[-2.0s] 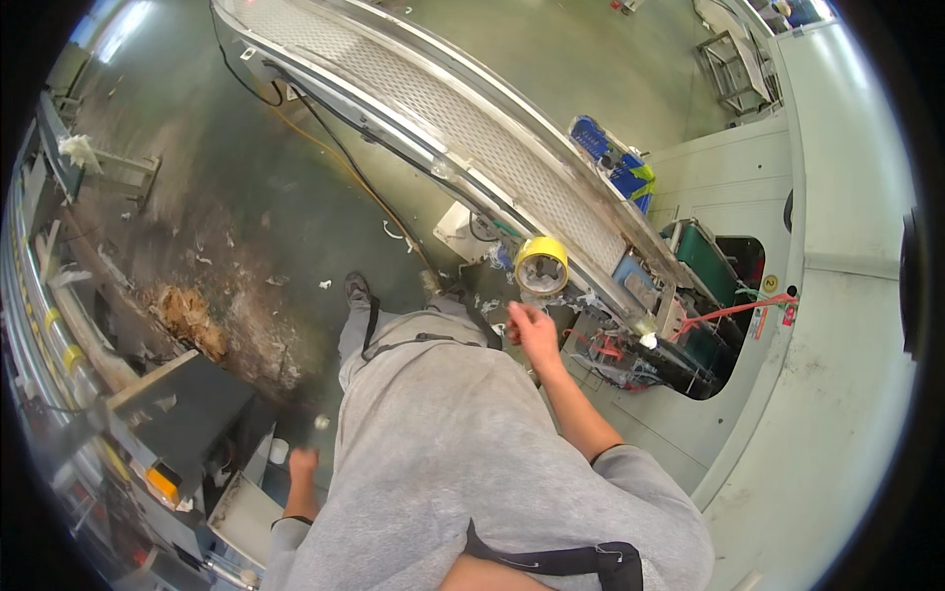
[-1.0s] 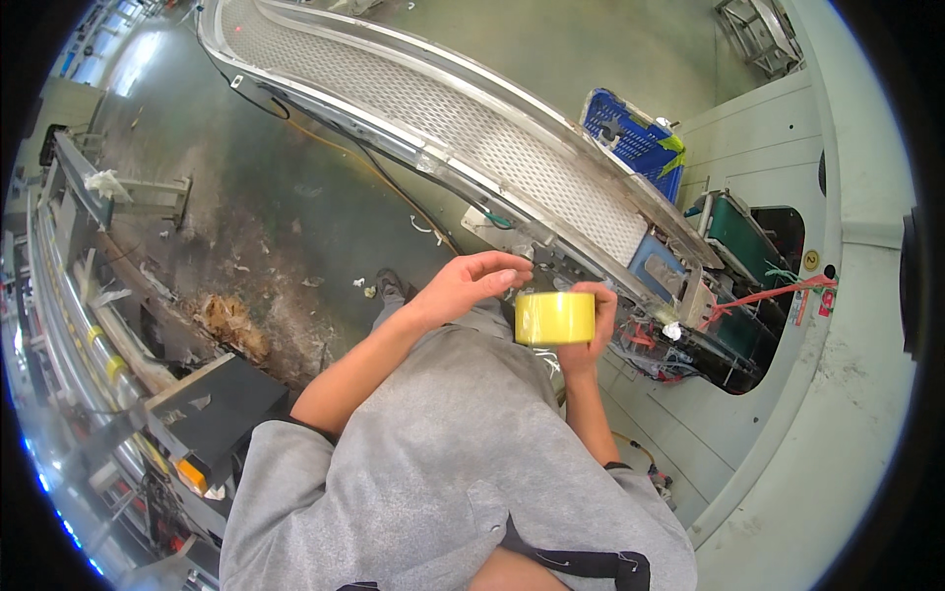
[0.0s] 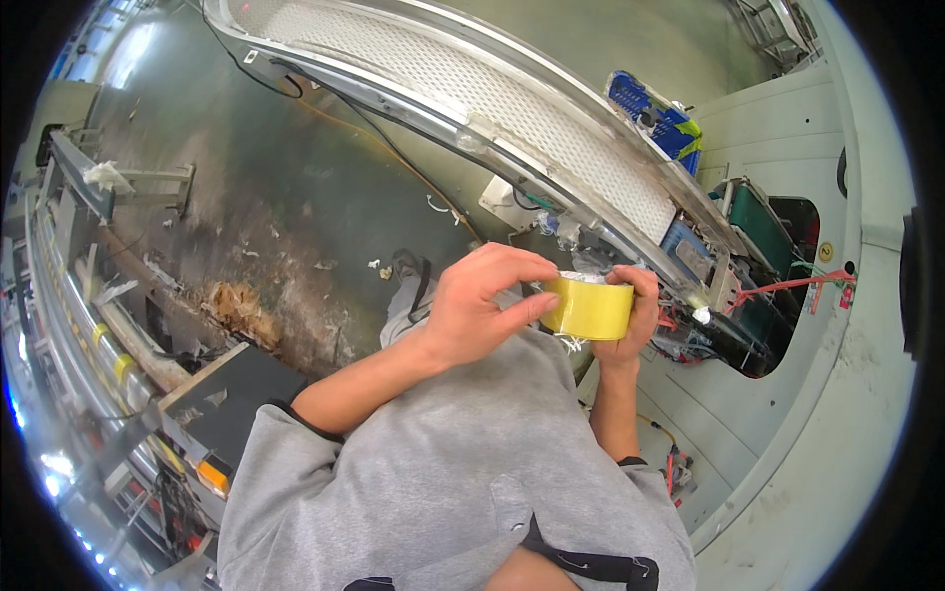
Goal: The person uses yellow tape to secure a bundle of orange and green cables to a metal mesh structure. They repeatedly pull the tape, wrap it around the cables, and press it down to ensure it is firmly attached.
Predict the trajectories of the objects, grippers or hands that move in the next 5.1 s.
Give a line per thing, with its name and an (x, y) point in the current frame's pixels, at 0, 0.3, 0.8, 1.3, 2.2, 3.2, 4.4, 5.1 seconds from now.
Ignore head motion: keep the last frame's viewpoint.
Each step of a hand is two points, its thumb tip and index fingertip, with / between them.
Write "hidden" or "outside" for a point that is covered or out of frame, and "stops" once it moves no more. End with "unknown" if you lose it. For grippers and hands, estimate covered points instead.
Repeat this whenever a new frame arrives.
yellow tape roll: (588, 306) (562, 288) (520, 289) (537, 284) (594, 289) (601, 242) (885, 272) (714, 322)
left hand: (542, 296)/(554, 277) (510, 267)/(505, 266) (485, 256)/(465, 280) (487, 234)/(469, 261) (537, 231)/(530, 249) (547, 197)/(543, 197) unknown
right hand: (593, 294)/(619, 271) (579, 279)/(596, 252) (541, 292)/(563, 268) (534, 297)/(554, 259) (594, 298)/(590, 290) (596, 236)/(596, 234) unknown

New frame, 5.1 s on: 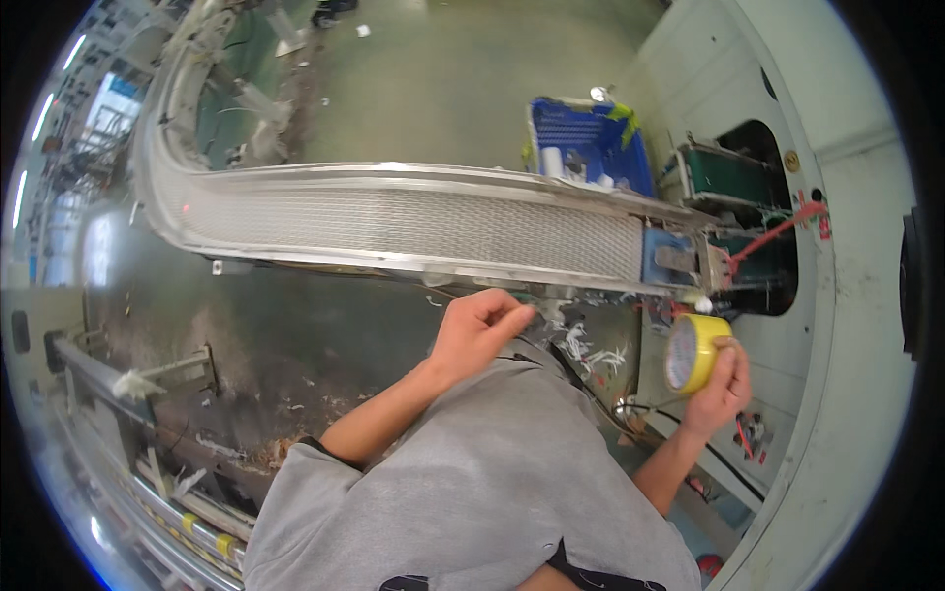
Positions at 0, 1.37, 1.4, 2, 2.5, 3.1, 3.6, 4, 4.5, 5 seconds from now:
yellow tape roll: (695, 353) (639, 369) (640, 369) (628, 376) (616, 358) (662, 392) (710, 397) (780, 453) (809, 457) (813, 431)
long strip of clear tape: hidden hidden hidden hidden hidden (473, 323) (481, 353) (362, 536) (308, 501) (265, 529)
left hand: (527, 314)/(518, 320) (625, 363)/(633, 339) (635, 365)/(646, 341) (625, 343)/(626, 336) (597, 326)/(594, 321) (262, 211)/(267, 212) (161, 225)/(170, 221) (91, 230)/(95, 219) (72, 270)/(70, 257) (63, 313)/(61, 300)
right hand: (730, 352)/(718, 341) (651, 365)/(641, 358) (650, 365)/(641, 356) (597, 394)/(632, 331) (600, 385)/(635, 310) (640, 417)/(658, 367) (691, 410)/(714, 368) (742, 525)/(758, 508) (765, 532)/(781, 523) (789, 502)/(805, 467)

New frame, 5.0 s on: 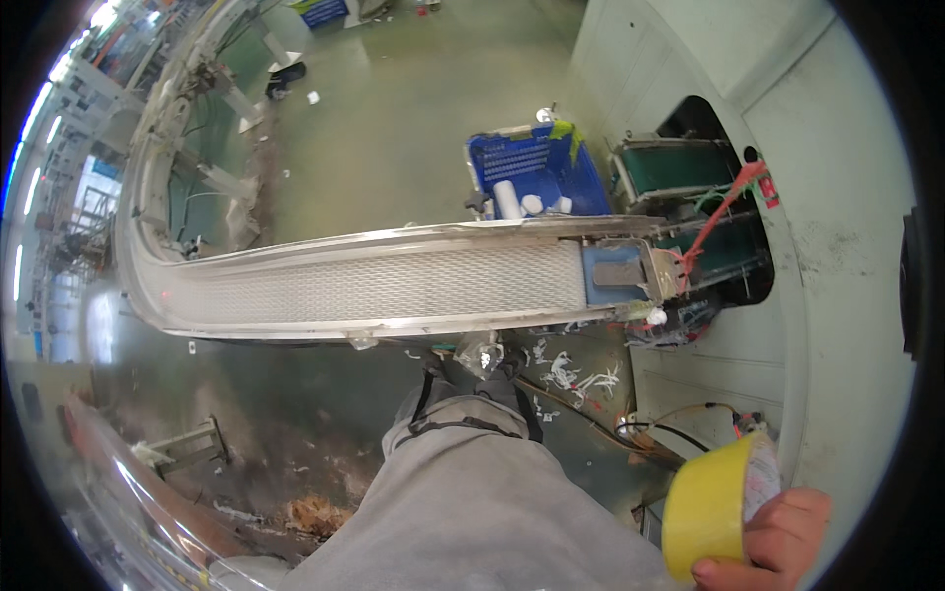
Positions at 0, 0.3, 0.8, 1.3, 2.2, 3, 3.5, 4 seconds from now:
yellow tape roll: (719, 505) (698, 522) (701, 515) (668, 368) (530, 388) (487, 358) stops
long strip of clear tape: (185, 535) (163, 516) (136, 492) (174, 521) (208, 525) (204, 505) (225, 526) (276, 519)
left hand: (69, 394)/(67, 384) (72, 385)/(71, 376) (75, 363)/(75, 354) (87, 429)/(79, 426) (114, 404)/(95, 394) (126, 385)/(116, 383) (152, 329)/(158, 327) (143, 333)/(143, 327)
right hand: (694, 588)/(715, 548) outside outside (690, 390)/(689, 382) (523, 388)/(557, 337) (464, 387)/(470, 371) (592, 402)/(608, 383) (706, 320)/(681, 303)

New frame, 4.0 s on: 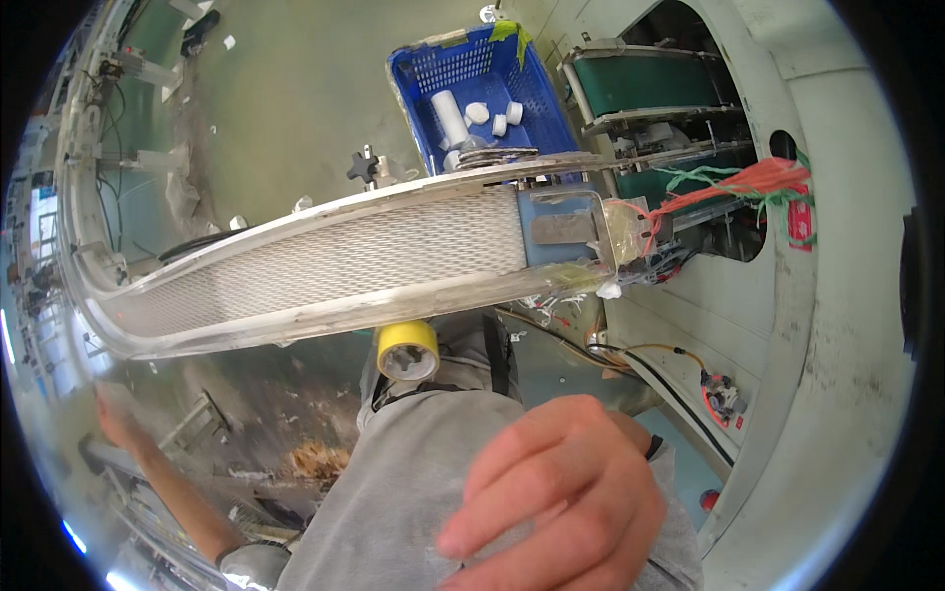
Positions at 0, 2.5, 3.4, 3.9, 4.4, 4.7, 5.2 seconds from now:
long strip of clear tape: (244, 569) hidden hidden (530, 195) (548, 196) (555, 184) (557, 186)
right hand: outside (624, 197)/(613, 184) (679, 164)/(679, 159) (697, 181)/(702, 162) (701, 179)/(713, 156) stops

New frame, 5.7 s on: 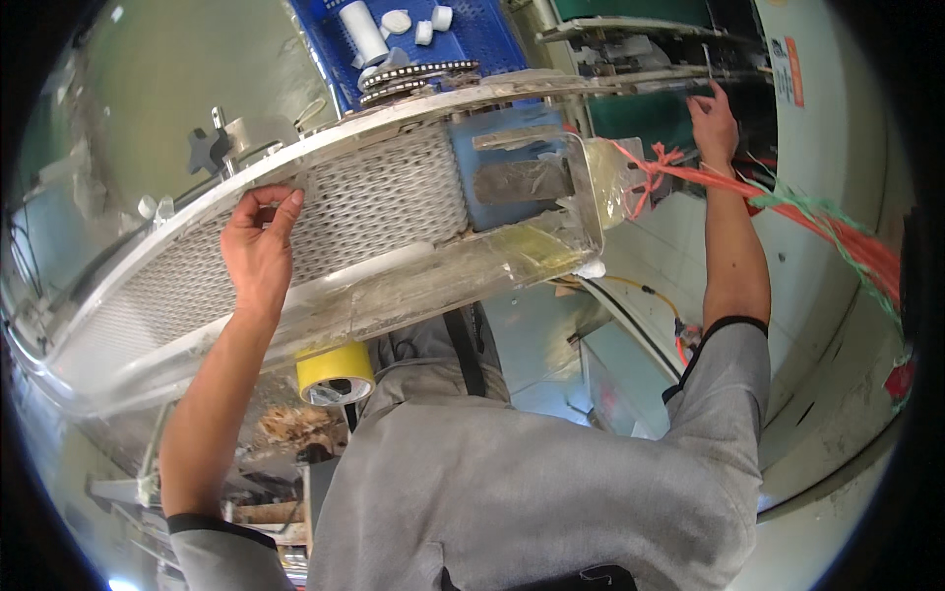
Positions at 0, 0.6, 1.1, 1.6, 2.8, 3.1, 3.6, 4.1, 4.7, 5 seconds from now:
long strip of clear tape: (495, 118) (493, 116) (511, 114) (513, 118) (521, 112) (517, 111) (519, 111) (517, 110) stops
left hand: (296, 195)/(289, 196) (301, 192)/(295, 195) (331, 190)/(323, 193) (337, 183)/(330, 186) (331, 177)/(325, 182) (326, 176)/(322, 180) (329, 174)/(324, 179) (325, 176)/(320, 182) (329, 173)/(325, 179) (330, 171)/(326, 175)
right hand: (691, 98)/(710, 82) (696, 92)/(712, 75) (708, 94)/(725, 80) (709, 91)/(726, 76) (710, 86)/(705, 87) (712, 84)/(706, 85) (710, 91)/(702, 90) (717, 79)/(709, 79) (696, 73)/(690, 75) (690, 69)/(687, 75)

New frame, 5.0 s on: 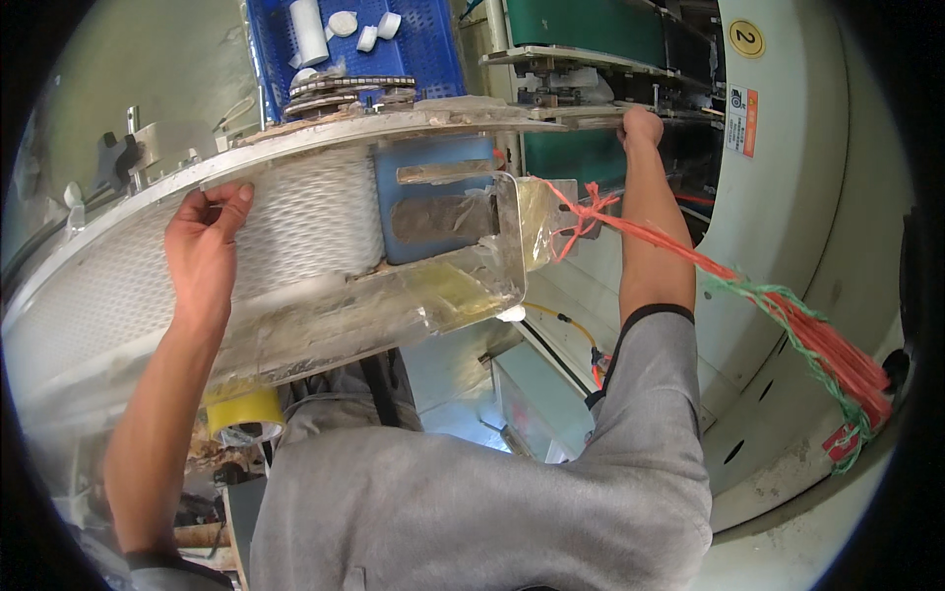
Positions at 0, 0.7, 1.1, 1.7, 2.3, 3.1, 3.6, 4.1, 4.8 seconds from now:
long strip of clear tape: (443, 130) (418, 116) (371, 122) (428, 121) (437, 113) (433, 109) (430, 111) (429, 108) (450, 109)
left hand: (244, 189)/(239, 192) (247, 181)/(240, 185) (249, 172)/(241, 177) (252, 164)/(245, 169) (249, 160)/(247, 171) (289, 191)/(298, 180) (306, 143)/(323, 134) (278, 130)/(323, 113) (308, 123)/(380, 108)
right hand: (634, 107)/(629, 111) (620, 93)/(605, 100) (629, 103)/(593, 117) (506, 138)/(486, 123) (489, 138)/(477, 123) (488, 138)/(474, 128) (486, 135)/(475, 121) (487, 138)/(475, 117) (512, 142)/(499, 127)

